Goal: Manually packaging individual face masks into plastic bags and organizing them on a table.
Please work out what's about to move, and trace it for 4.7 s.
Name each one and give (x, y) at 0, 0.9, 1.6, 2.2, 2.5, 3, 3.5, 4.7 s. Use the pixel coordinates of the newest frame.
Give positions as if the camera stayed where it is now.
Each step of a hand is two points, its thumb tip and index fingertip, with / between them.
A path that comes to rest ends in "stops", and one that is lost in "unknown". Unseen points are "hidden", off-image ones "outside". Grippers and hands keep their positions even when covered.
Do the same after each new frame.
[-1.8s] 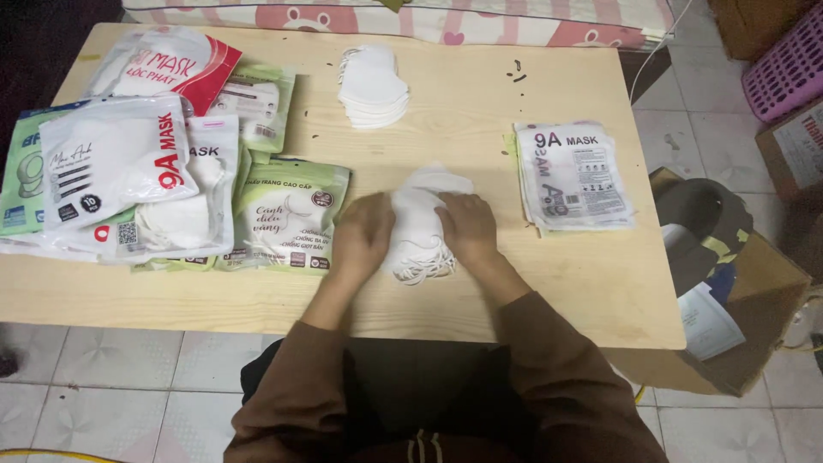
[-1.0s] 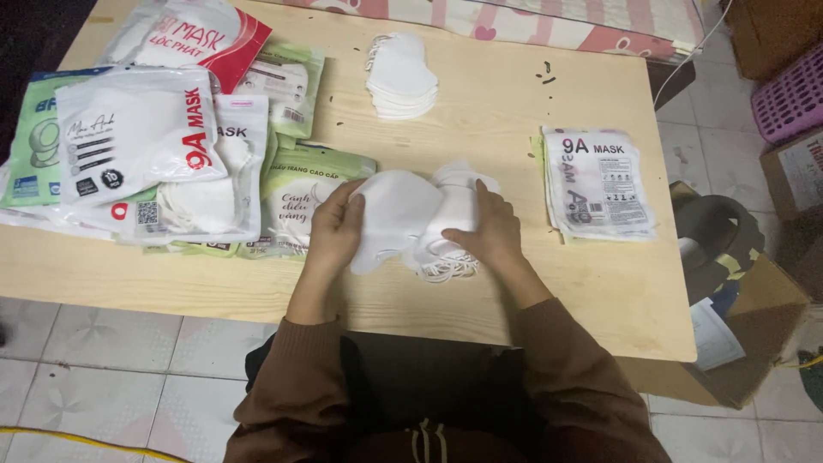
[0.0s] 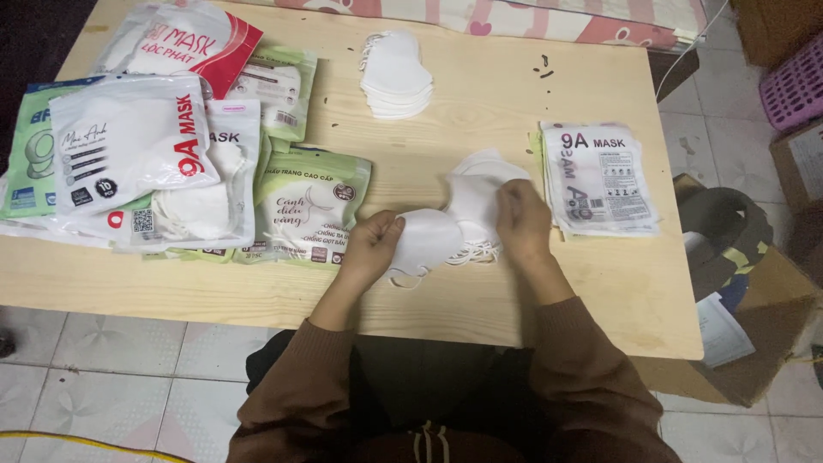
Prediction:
small bunch of white face masks: (423, 240) (424, 252) (423, 237) (405, 217) (427, 245) stops
white folded face mask: (473, 208) (426, 254) (423, 237) (405, 217) hidden hidden hidden hidden
white folded face mask: hidden (480, 196) (478, 201) (497, 190) (432, 242) (425, 252) (423, 244) hidden
white folded face mask: hidden hidden hidden hidden hidden (481, 193) (477, 203) (426, 250)
left hand: (399, 220)/(408, 222) (403, 214)/(417, 219) (397, 213)/(406, 211) (387, 206)/(394, 200) (402, 214)/(413, 212) (410, 220)/(418, 210) (405, 217)/(413, 210) (405, 215)/(416, 208)
right hand: (504, 192)/(504, 189) (446, 219)/(455, 220) (479, 208)/(503, 180) (525, 180)/(535, 178) (448, 222)/(456, 213) (437, 223)/(447, 221) (482, 209)/(505, 181) (438, 218)/(443, 223)

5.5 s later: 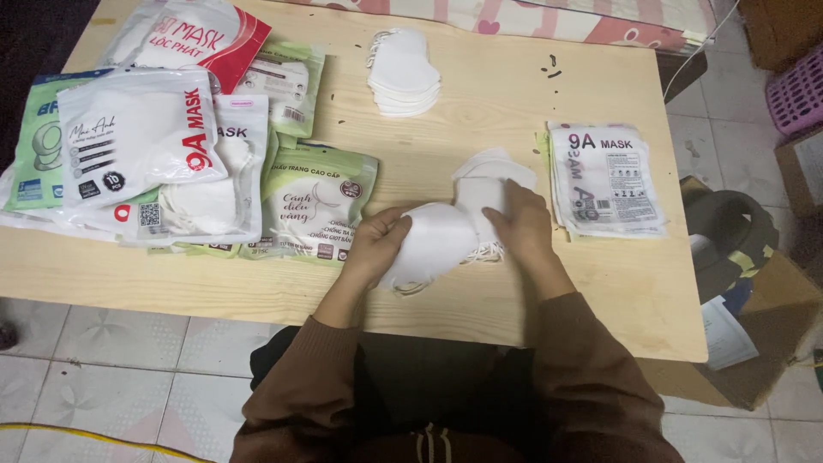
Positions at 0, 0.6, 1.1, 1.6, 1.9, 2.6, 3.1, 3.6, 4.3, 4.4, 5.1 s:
white folded face mask: (481, 205) (481, 205) (506, 190) (434, 246) (431, 251) (429, 243) (423, 236) (423, 235) hidden hidden hidden
white folded face mask: hidden hidden hidden (484, 195) (484, 195) (484, 195) (483, 202) (497, 197) (438, 255) (436, 256) (429, 246)
left hand: (407, 216)/(416, 208) (402, 214)/(412, 206) (401, 213)/(410, 205) (408, 216)/(417, 209) (423, 221)/(426, 210) (413, 219)/(421, 211) (402, 211)/(408, 202) (402, 213)/(408, 204) (423, 222)/(427, 218) (423, 224)/(427, 219) (418, 218)/(420, 215)
right hand: (486, 211)/(508, 183) (499, 196)/(505, 190) (551, 180)/(555, 175) (461, 215)/(463, 207) (458, 216)/(461, 209) (440, 360)/(431, 353) (481, 210)/(510, 175) (546, 183)/(543, 181) (464, 223)/(465, 218) (462, 224)/(462, 218) (491, 213)/(512, 183)

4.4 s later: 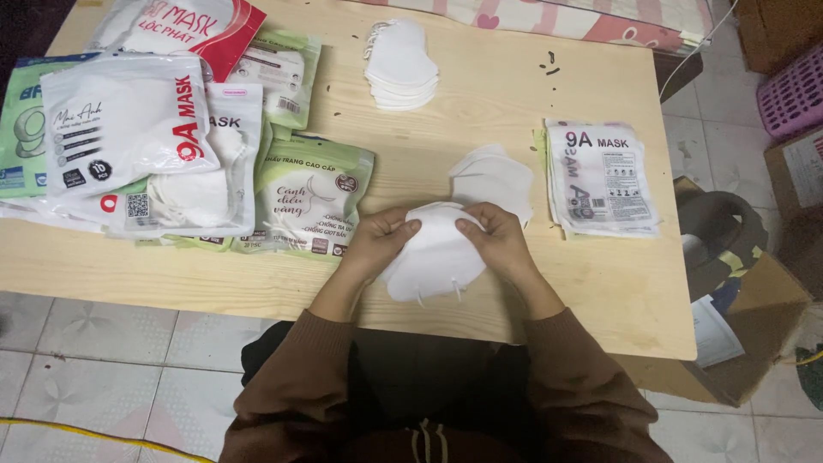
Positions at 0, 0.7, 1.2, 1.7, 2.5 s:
white folded face mask: (484, 190) (484, 190) (480, 200) (506, 181) (429, 244)
right hand: (459, 220)/(460, 215) (489, 210)/(510, 180) (488, 210)/(506, 181) (558, 182)/(553, 178) (463, 215)/(460, 216)

